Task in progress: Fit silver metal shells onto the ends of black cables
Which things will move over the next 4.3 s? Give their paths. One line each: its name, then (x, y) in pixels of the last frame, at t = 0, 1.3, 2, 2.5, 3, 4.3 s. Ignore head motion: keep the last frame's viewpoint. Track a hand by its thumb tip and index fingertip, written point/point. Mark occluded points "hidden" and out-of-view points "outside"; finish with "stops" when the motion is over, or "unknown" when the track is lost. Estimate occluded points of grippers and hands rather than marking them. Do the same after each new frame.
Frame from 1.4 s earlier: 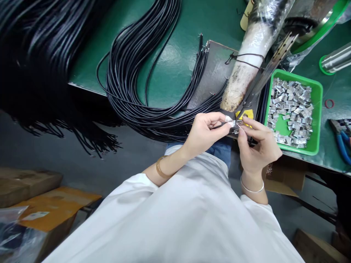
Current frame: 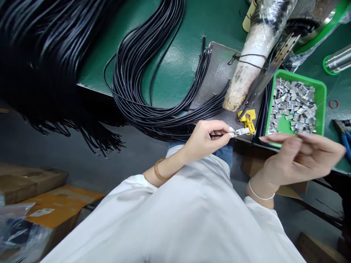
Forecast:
black cable: (218, 136) (220, 123) (220, 123) (219, 125) (221, 124) (221, 128)
silver metal shell: (240, 132) (238, 121) (239, 120) (239, 122) (240, 122) (237, 125)
left hand: (233, 137)/(233, 138) (231, 125)/(235, 123) (231, 124)/(237, 121) (229, 125)/(236, 123) (230, 125)/(236, 124) (236, 127)/(231, 128)
right hand: (285, 138)/(289, 132) (239, 133)/(242, 135) (242, 131)/(243, 132) stops

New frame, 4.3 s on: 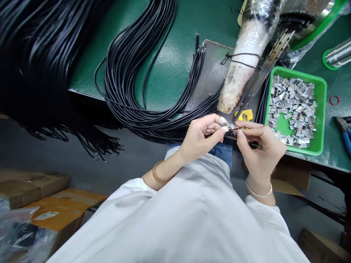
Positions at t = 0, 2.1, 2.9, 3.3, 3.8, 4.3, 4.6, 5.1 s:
black cable: hidden hidden (231, 162) (218, 136) (217, 138) (216, 136) (216, 131) (216, 131)
silver metal shell: hidden hidden hidden (258, 133) (236, 132) (237, 126) (242, 129) (234, 131)
left hand: (232, 129)/(227, 130) (210, 128)/(211, 122) (221, 182)/(232, 164) (232, 135)/(232, 135) (238, 143)/(234, 141) (234, 142)/(234, 140) (234, 136)/(233, 136) (231, 137)/(230, 136)
right hand: (238, 133)/(239, 134) (311, 135)/(312, 130) (286, 118)/(292, 120) (259, 138)/(261, 139) (238, 137)/(236, 136) (246, 132)/(243, 131) (246, 135)/(247, 136) (239, 138)/(241, 138)

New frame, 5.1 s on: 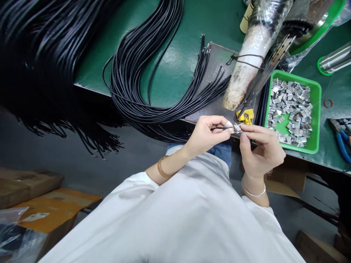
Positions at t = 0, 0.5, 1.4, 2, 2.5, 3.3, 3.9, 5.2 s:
black cable: (219, 129) (221, 123) (220, 121) (220, 121) (221, 123) (222, 122) (221, 121) (220, 136)
silver metal shell: (237, 128) (237, 122) (238, 119) (237, 120) (238, 121) (240, 121) (239, 120) (242, 132)
left hand: (234, 134)/(233, 133) (236, 125)/(234, 125) (235, 121)/(235, 123) (235, 123)/(234, 123) (233, 125)/(236, 124) (234, 126)/(237, 124) (234, 123)/(238, 123) (236, 137)/(237, 137)
right hand: (242, 135)/(244, 134) (239, 134)/(241, 138) (239, 133)/(243, 133) (240, 131)/(242, 132) (240, 130)/(242, 131) (240, 129)/(242, 128) (239, 129)/(241, 129) (252, 127)/(256, 125)

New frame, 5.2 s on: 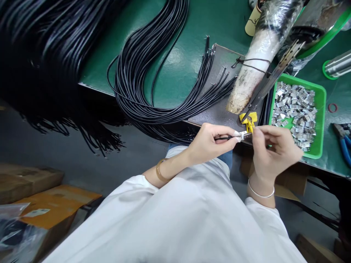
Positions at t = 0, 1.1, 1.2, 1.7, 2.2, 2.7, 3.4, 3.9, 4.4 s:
black cable: (223, 139) (222, 126) (222, 128) (216, 146) (218, 130) (218, 130) (218, 130) hidden hidden
black cable: hidden hidden hidden hidden hidden (185, 81) (225, 140) (222, 134) (225, 132)
silver metal shell: (245, 135) (240, 125) (239, 126) (234, 144) (236, 121) (236, 121) (236, 121) hidden hidden
silver metal shell: hidden hidden hidden hidden hidden hidden (280, 128) (287, 122) (250, 127)
left hand: (239, 140)/(240, 140) (238, 127)/(235, 129) (237, 127)/(234, 130) (227, 145)/(228, 147) (207, 105)/(210, 102) (184, 90)/(186, 86) (242, 149)/(240, 148) (233, 139)/(233, 138) (246, 139)/(238, 135)
right hand: (256, 131)/(260, 129) (242, 134)/(243, 137) (242, 135)/(243, 137) unknown

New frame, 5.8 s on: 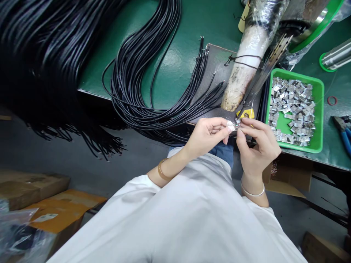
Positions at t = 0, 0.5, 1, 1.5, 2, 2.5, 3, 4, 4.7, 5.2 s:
black cable: (219, 129) (219, 125) (219, 123) (220, 121) (220, 122) (221, 125) (221, 124) (220, 131) (219, 125) (219, 122)
silver metal shell: (237, 126) (237, 124) (237, 121) (239, 118) (239, 120) (239, 124) (241, 122) (239, 133) (236, 123) (237, 120)
left hand: (240, 132)/(234, 133) (239, 126)/(235, 128) (237, 123)/(235, 127) (236, 120)/(235, 125) (236, 122)/(235, 125) (235, 124)/(235, 128) (236, 124)/(234, 128) (238, 136)/(231, 141) (236, 124)/(232, 129) (243, 121)/(232, 128)
right hand: (242, 132)/(240, 130) (242, 132)/(245, 134) (237, 134)/(240, 135) (239, 130)/(242, 128) (239, 129)/(240, 128) (276, 136)/(285, 132) (241, 129)/(243, 129) (243, 130)/(245, 130) (240, 129)/(242, 128) (239, 128)/(239, 127)

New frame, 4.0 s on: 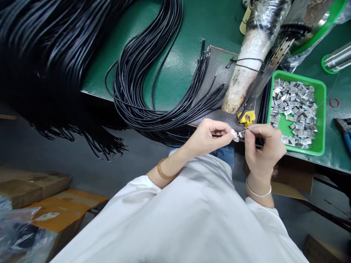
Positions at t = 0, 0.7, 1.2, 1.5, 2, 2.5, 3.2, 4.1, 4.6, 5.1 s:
black cable: (220, 133) (220, 126) (220, 123) (219, 125) (220, 128) (213, 151) hidden hidden hidden hidden
black cable: hidden hidden hidden hidden hidden hidden (182, 72) (223, 135) (222, 137) (221, 131)
silver metal shell: (240, 135) (237, 125) (238, 122) (237, 124) (238, 125) (227, 154) hidden hidden hidden hidden
left hand: (239, 138)/(232, 143) (236, 126)/(233, 131) (244, 123)/(233, 130) (237, 124)/(233, 130) (236, 126)/(232, 132) (223, 151)/(222, 152) (200, 100)/(201, 99) (246, 141)/(235, 145) (242, 149)/(237, 148) (238, 134)/(234, 134)
right hand: (244, 132)/(246, 132) (241, 131)/(243, 130) (239, 130)/(240, 129) (238, 134)/(240, 135) (242, 135)/(244, 135) unknown

